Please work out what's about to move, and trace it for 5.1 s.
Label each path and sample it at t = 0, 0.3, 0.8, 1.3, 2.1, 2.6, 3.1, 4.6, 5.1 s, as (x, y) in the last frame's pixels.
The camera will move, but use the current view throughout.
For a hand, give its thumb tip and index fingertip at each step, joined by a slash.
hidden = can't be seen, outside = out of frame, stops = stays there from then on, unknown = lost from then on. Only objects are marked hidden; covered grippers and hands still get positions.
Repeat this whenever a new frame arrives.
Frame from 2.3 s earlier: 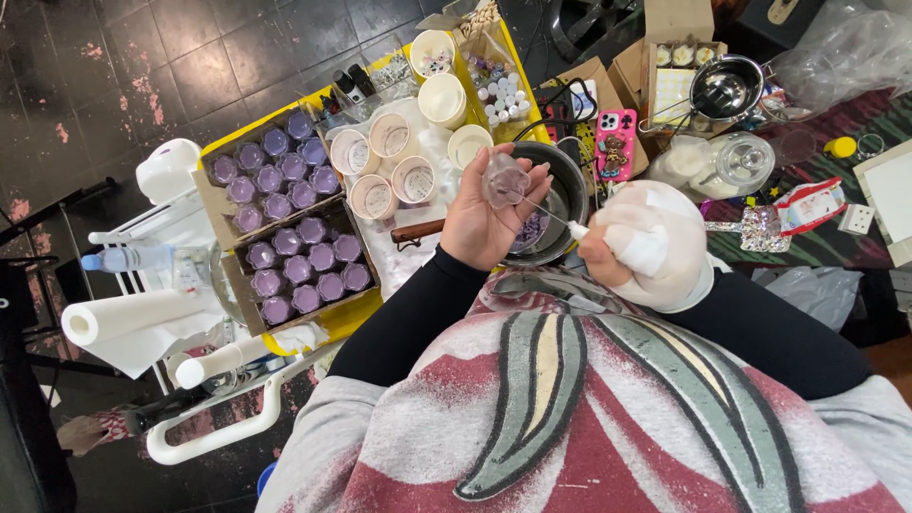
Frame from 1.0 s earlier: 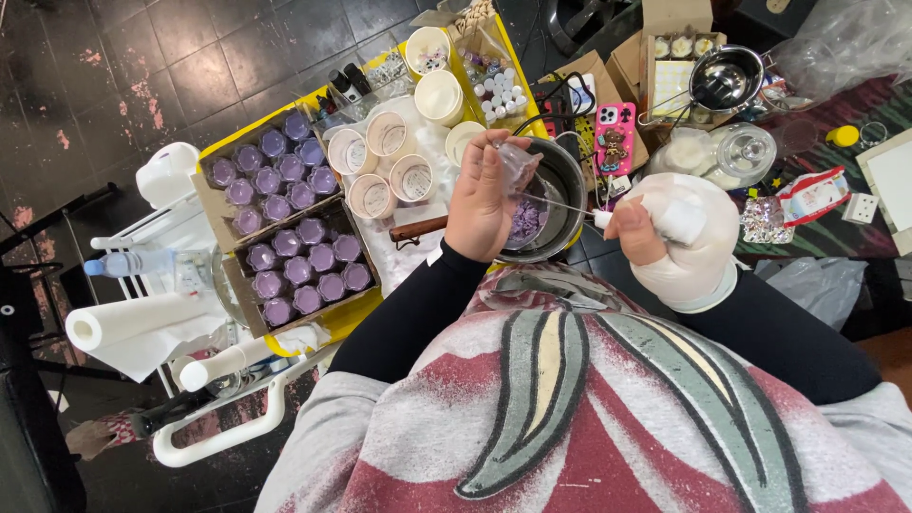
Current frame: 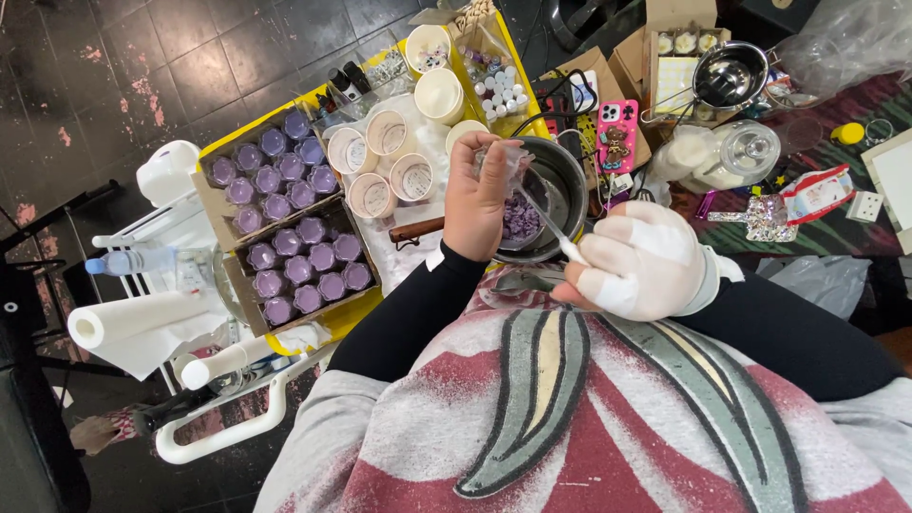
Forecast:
small clear plastic cup: (504, 167) (500, 166) (491, 175) (501, 180) (502, 183) (501, 187) (503, 187) (510, 195) (511, 198)
white-handled knife: (559, 237) (561, 246) (582, 227) (540, 233) (544, 229) (553, 235) (564, 231) (547, 245) (565, 247)
left hand: (494, 151)/(495, 142) (498, 147)/(492, 139) (450, 134)/(490, 146) (468, 135)/(509, 145) (464, 139)/(507, 151) (466, 144)/(506, 153) (467, 145)/(505, 152) (467, 158)/(511, 163) (469, 158)/(515, 164)
right hand: (556, 289)/(582, 274) (549, 303)/(599, 293) (604, 263)/(618, 253) (530, 277)/(563, 262) (544, 256)/(571, 252) (556, 257)/(581, 255) (569, 246)/(595, 249) (543, 289)/(571, 272) (569, 289)/(602, 273)

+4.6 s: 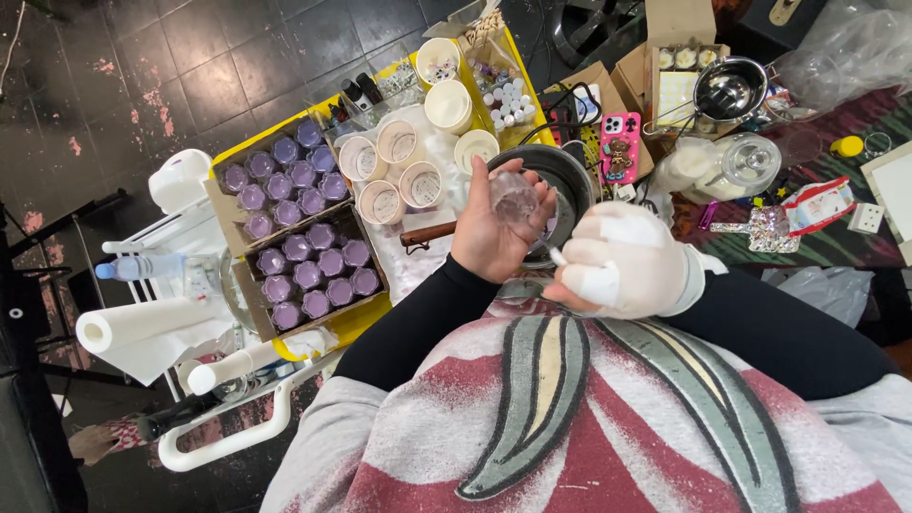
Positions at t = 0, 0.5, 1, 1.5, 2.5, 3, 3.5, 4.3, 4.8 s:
white-handled knife: (550, 248) (568, 250) (572, 249) (564, 235) (563, 259) (583, 242) (610, 239) (556, 224) (567, 239)
left hand: (470, 161)/(514, 166) (472, 162)/(518, 167) (481, 161)/(526, 175) (471, 159)/(516, 169) (474, 159)/(516, 168) (466, 160)/(518, 151) (466, 159)/(516, 151) (476, 147)/(526, 144) (478, 152)/(535, 152)
right hand: (545, 292)/(573, 275) (571, 292)/(604, 276) (578, 299)/(608, 276) (563, 263)/(591, 257) (566, 299)/(591, 283) (597, 261)/(615, 262) (637, 244)/(643, 261) (554, 278)/(585, 262) (568, 284)/(599, 270)

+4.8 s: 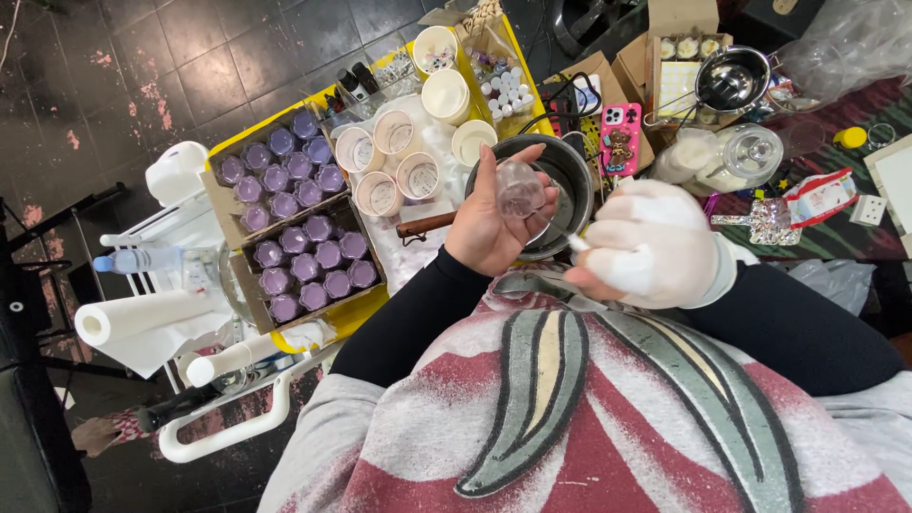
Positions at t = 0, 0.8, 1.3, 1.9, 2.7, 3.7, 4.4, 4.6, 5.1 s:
white-handled knife: (569, 237) (566, 260) (578, 251) (611, 259) (581, 230) (578, 218) (572, 232) (570, 232) (564, 251)
left hand: (479, 149)/(536, 149) (481, 152)/(537, 154) (482, 149)/(535, 154) (463, 161)/(528, 148) (474, 142)/(514, 149) (477, 147)/(523, 158) (471, 151)/(513, 158) (475, 151)/(520, 162) (485, 156)/(532, 173)
right hand: (569, 282)/(601, 268) (567, 313)/(598, 290) (582, 293)/(612, 280) (624, 285)/(643, 282) (582, 272)/(606, 259) (585, 237)/(609, 236) (585, 245)/(603, 248) (569, 276)/(598, 257) (555, 313)/(592, 288)

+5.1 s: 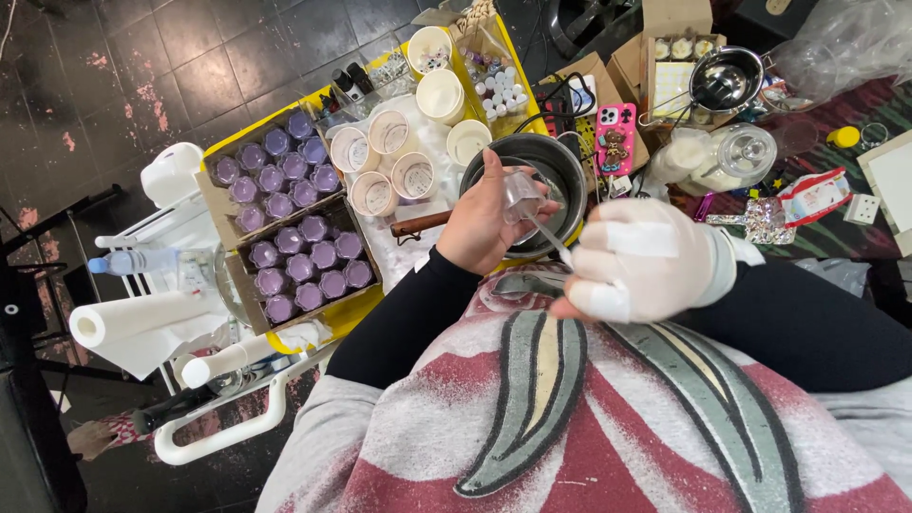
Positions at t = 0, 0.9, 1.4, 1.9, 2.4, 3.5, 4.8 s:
white-handled knife: (561, 249) (577, 239) (578, 229) (574, 219) (567, 233) (578, 247) (571, 226)
left hand: (483, 155)/(529, 172) (480, 153)/(524, 168) (474, 153)/(522, 165) (482, 153)/(528, 166) (482, 151)/(528, 163) (496, 156)/(533, 160) (506, 159)/(546, 168)
right hand: (553, 311)/(589, 287) (582, 286)/(614, 267) (583, 256)/(611, 253) (577, 252)/(601, 242) (572, 256)/(594, 256) (579, 294)/(614, 275) (567, 271)/(601, 259)

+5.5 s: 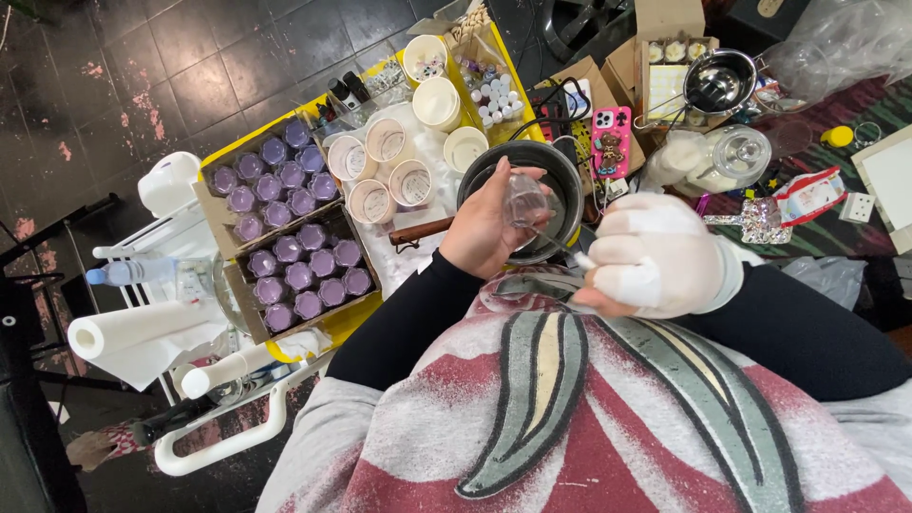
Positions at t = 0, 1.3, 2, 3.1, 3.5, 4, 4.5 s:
white-handled knife: (573, 252) (572, 256) (566, 229) (569, 261) (549, 255) (564, 255) (562, 259)
right hand: (574, 302)/(604, 276) (569, 301)/(602, 283) (560, 261)/(595, 257) (566, 312)/(594, 287) (541, 329)/(586, 302) (560, 297)/(596, 280) (555, 302)/(587, 286)

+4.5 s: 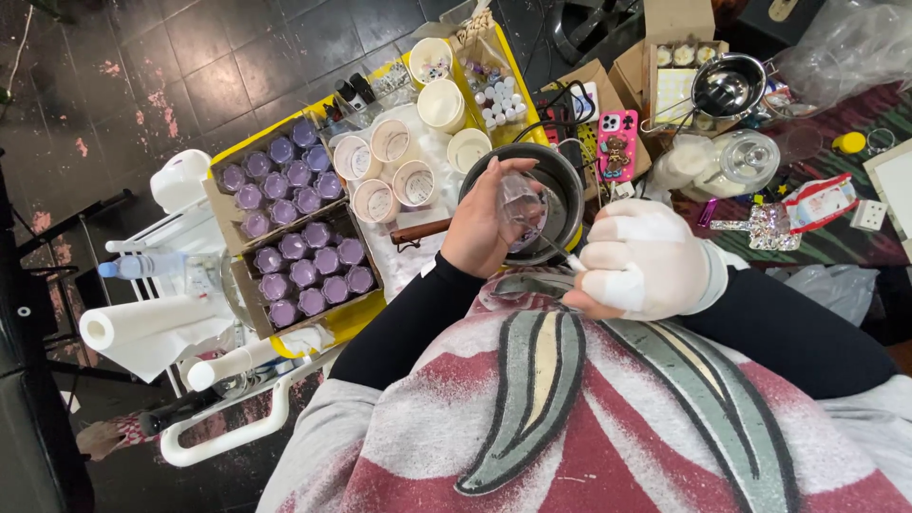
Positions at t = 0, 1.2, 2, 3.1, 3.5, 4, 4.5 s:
small clear plastic cup: (520, 200) (528, 199) (521, 193) (508, 176) stops
white-handled knife: (567, 256) (550, 249) (581, 236) (574, 230) (552, 188) (553, 190) (554, 199)
left hand: (490, 163)/(528, 164) (501, 158)/(533, 168) (488, 157)/(526, 156) (493, 154)/(507, 143) (496, 154)/(511, 154) stops
right hand: (560, 300)/(592, 284) (538, 306)/(575, 287) (584, 262)/(612, 259) (580, 232)/(613, 241) (555, 207)/(596, 212) (558, 199)/(595, 210) (542, 222)/(573, 222)

